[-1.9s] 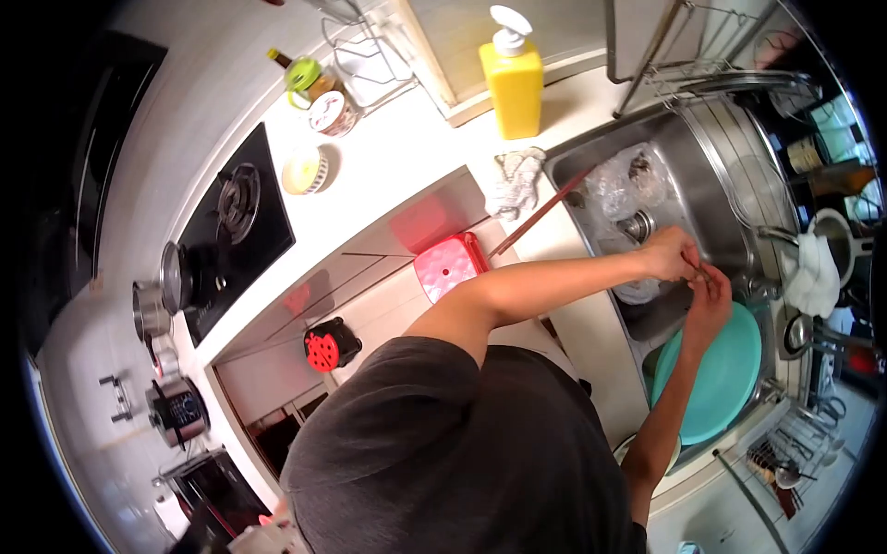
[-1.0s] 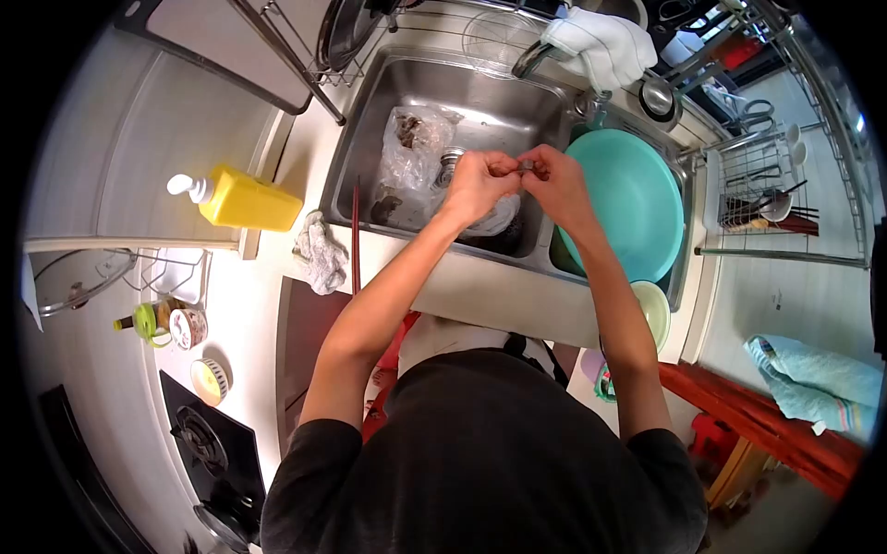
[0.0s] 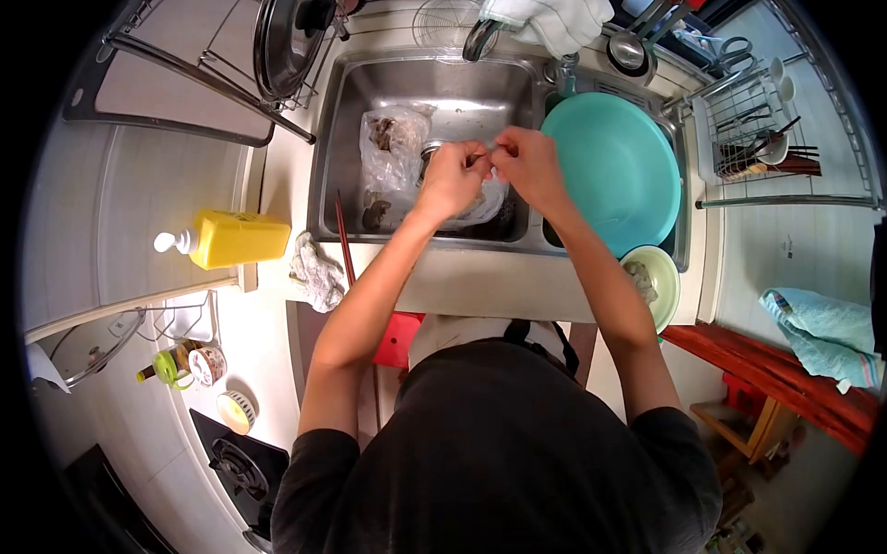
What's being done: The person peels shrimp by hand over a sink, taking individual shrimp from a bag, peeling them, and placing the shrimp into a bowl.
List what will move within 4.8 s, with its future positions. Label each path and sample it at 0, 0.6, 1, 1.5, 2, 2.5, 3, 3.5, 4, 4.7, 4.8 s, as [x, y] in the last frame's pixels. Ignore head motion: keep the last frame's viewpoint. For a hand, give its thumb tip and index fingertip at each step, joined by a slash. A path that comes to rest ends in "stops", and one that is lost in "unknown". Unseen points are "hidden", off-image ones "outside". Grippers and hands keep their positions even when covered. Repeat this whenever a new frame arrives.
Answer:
small grey raw shrimp: [489, 157] [482, 147] [477, 154] [456, 152] [461, 164] [474, 163] [449, 166] [466, 151] [477, 147] [484, 149] [484, 150]
left hand: [484, 162]/[486, 167] [473, 144]/[474, 143] [472, 158]/[475, 148] [448, 162]/[452, 151] [462, 170]/[459, 158] [467, 163]/[465, 158] [443, 171]/[446, 160] [460, 158]/[461, 143] [471, 146]/[473, 141] stops
right hand: [497, 153]/[498, 149] [498, 147]/[491, 148] [489, 153]/[488, 153] [506, 142]/[503, 142] [469, 156]/[465, 159] [487, 160]/[482, 165] [501, 153]/[493, 142] [475, 158]/[471, 146] [484, 155]/[487, 144] [491, 143]/[486, 139] [495, 141]/[487, 139]

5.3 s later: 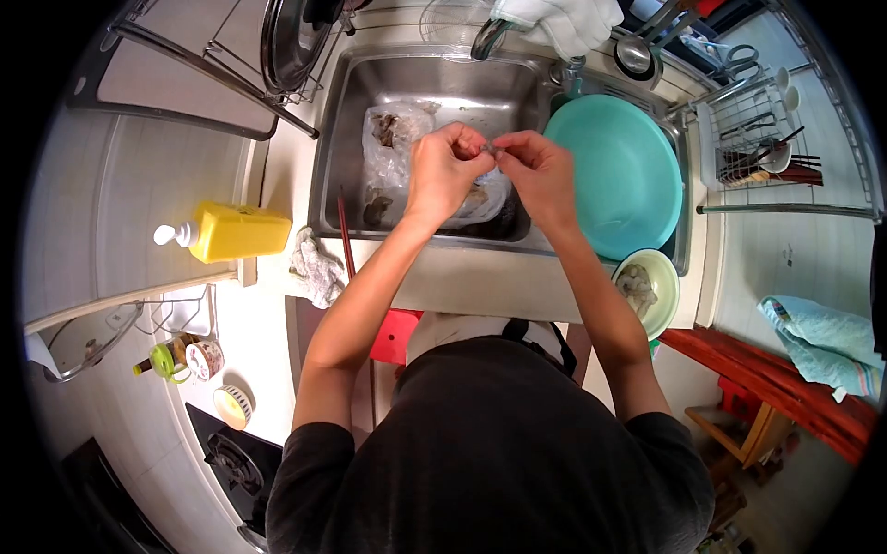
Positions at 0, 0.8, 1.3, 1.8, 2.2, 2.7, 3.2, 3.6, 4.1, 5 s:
small grey raw shrimp: [491, 150] [515, 149] [515, 145] [512, 154] [508, 160] [511, 158] [500, 163] [504, 164] [504, 163] [498, 169]
left hand: [488, 155]/[481, 149] [469, 145]/[477, 142] [456, 189]/[464, 179] [501, 163]/[500, 153] [499, 160]/[497, 157] [479, 153]/[492, 145] [489, 165]/[493, 161] [491, 170]/[495, 167] [485, 163]/[494, 157] [479, 164]/[489, 151]
right hand: [501, 153]/[498, 145] [530, 151]/[521, 141] [526, 150]/[516, 135] [510, 162]/[509, 148] [514, 165]/[512, 155] [531, 165]/[521, 154] [504, 170]/[502, 160] [506, 169]/[503, 162] [517, 159]/[509, 154] [515, 169]/[494, 157]

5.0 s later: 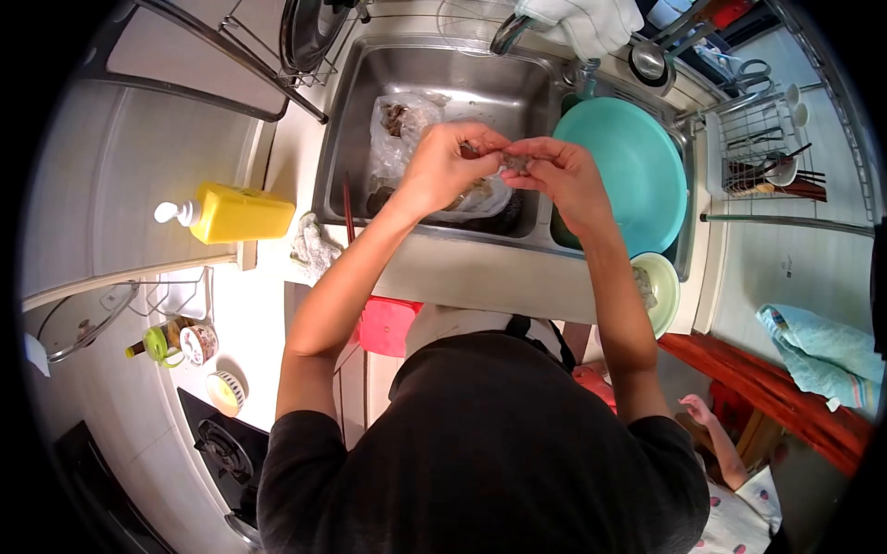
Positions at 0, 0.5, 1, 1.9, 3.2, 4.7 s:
small grey raw shrimp: [514, 162] [501, 157] [509, 159] [496, 160] [512, 154] hidden
left hand: [496, 156]/[507, 144] [499, 163]/[505, 151] [499, 163]/[498, 156] [486, 166]/[485, 158] [474, 153]/[477, 148] [391, 185]/[390, 186]
right hand: [530, 164]/[511, 150] [524, 157]/[504, 147] [509, 158]/[501, 152] [512, 160]/[504, 155] [531, 153]/[522, 143] [567, 179]/[559, 174]

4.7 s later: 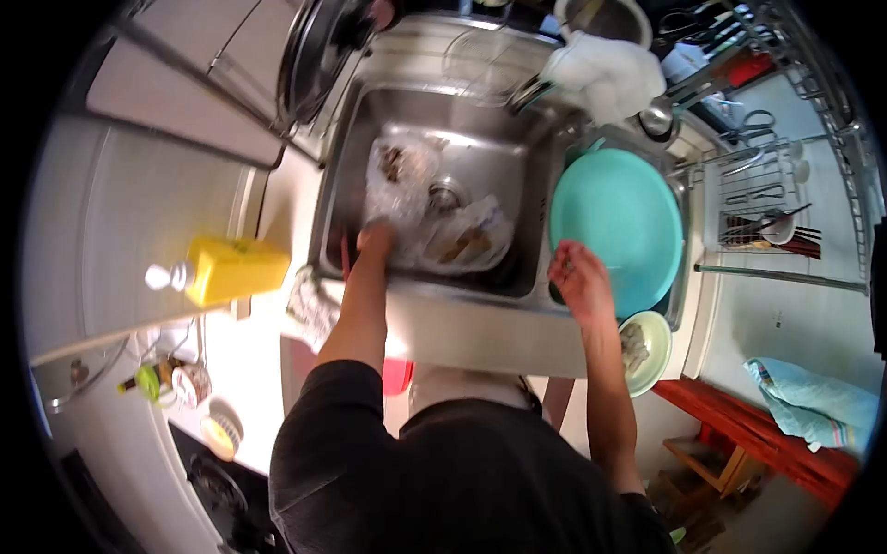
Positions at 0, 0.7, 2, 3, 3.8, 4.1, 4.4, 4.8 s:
small grey raw shrimp: hidden hidden [503, 134] [515, 190] [517, 211] [516, 220] [511, 222] [502, 217]
left hand: [387, 232]/[386, 233] [398, 240]/[394, 240] [511, 121]/[515, 136] [520, 193]/[518, 171] [510, 213]/[516, 201] [508, 221]/[515, 212] [498, 220]/[505, 217] [495, 212]/[494, 214]
right hand: [573, 253]/[566, 246] [585, 147]/[583, 139] [535, 221]/[538, 216] [523, 198]/[517, 176] [526, 207]/[523, 204] [523, 217]/[515, 215] [518, 221]/[509, 223] [509, 228]/[511, 218]

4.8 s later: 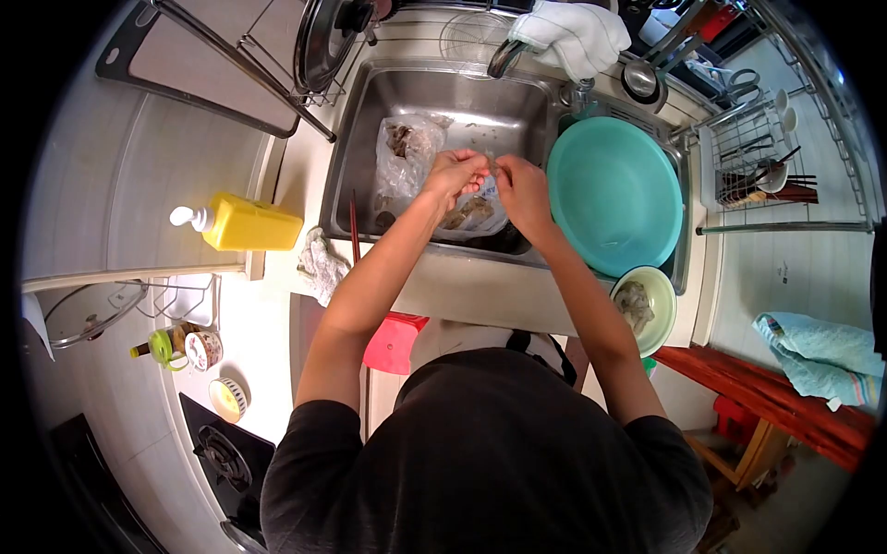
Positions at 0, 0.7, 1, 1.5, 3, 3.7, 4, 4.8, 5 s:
small grey raw shrimp: [492, 166] [495, 167] [516, 165] [501, 168] [475, 165] [482, 164] [482, 166] [469, 158] [481, 155]
left hand: [486, 163]/[485, 165] [487, 171]/[485, 175] [465, 189]/[461, 186] [490, 158]/[492, 158] [467, 157]/[469, 158] [475, 159]/[473, 154] [476, 160]/[473, 153] [453, 154]/[456, 148] [469, 153]/[469, 145]
right hand: [498, 175]/[500, 166] [510, 170]/[503, 168] [534, 164]/[523, 158] [514, 165]/[510, 158] [482, 176]/[485, 163] [497, 169]/[499, 163] [494, 169]/[491, 163] [493, 177]/[490, 175] [489, 159]/[482, 157]

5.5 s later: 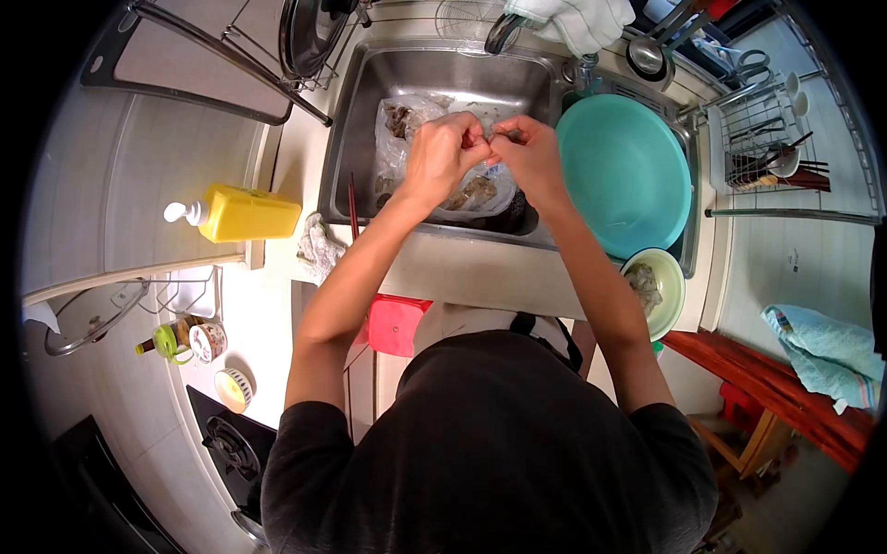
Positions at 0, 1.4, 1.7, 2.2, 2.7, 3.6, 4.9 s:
left hand: [479, 143]/[473, 137] [492, 153]/[498, 139] [481, 142]/[489, 128] [483, 146]/[494, 133] [484, 147]/[488, 137] [486, 147]/[490, 135] [490, 141]/[482, 129]
right hand: [492, 140]/[489, 134] [510, 150]/[509, 145] [518, 135]/[518, 132] [501, 140]/[508, 135] [503, 142]/[513, 144] [512, 137]/[509, 142] [510, 140]/[506, 136]

